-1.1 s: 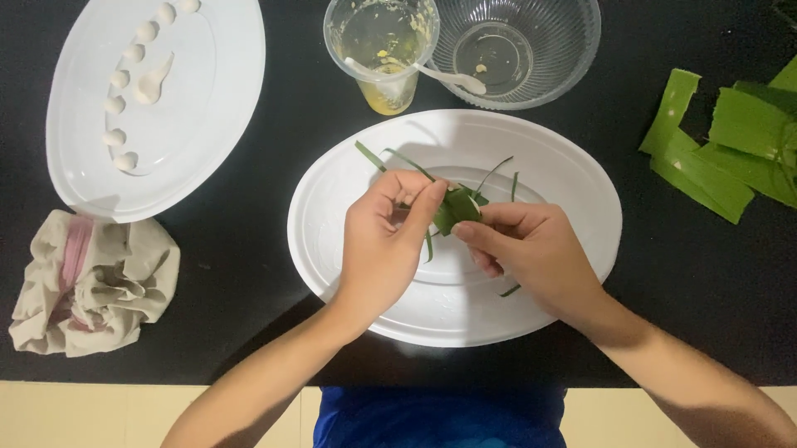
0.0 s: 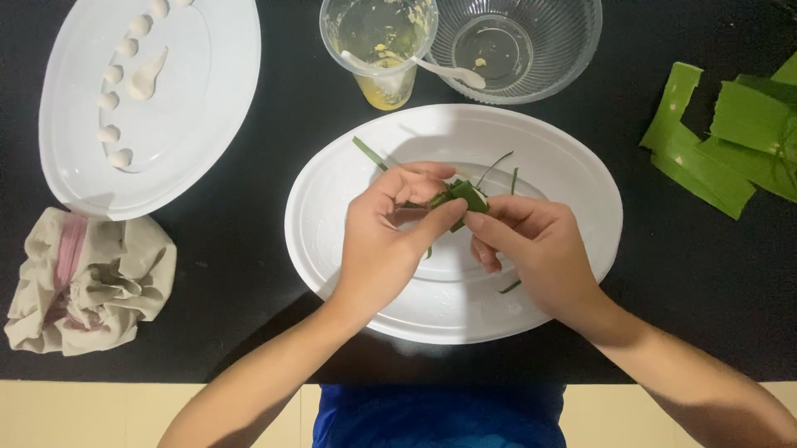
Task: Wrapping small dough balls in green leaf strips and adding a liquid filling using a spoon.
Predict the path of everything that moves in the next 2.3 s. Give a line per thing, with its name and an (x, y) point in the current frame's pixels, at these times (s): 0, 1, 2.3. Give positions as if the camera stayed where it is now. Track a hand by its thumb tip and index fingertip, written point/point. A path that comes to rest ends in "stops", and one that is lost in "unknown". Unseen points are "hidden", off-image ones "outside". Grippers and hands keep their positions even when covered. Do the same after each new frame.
green leaf-wrapped dough parcel: (463, 200) (402, 154) (378, 210)
left hand: (463, 203)/(449, 199) (397, 152)/(373, 105) (366, 214)/(356, 162)
right hand: (472, 220)/(459, 227) (500, 187)/(484, 197) (540, 155)/(544, 231)

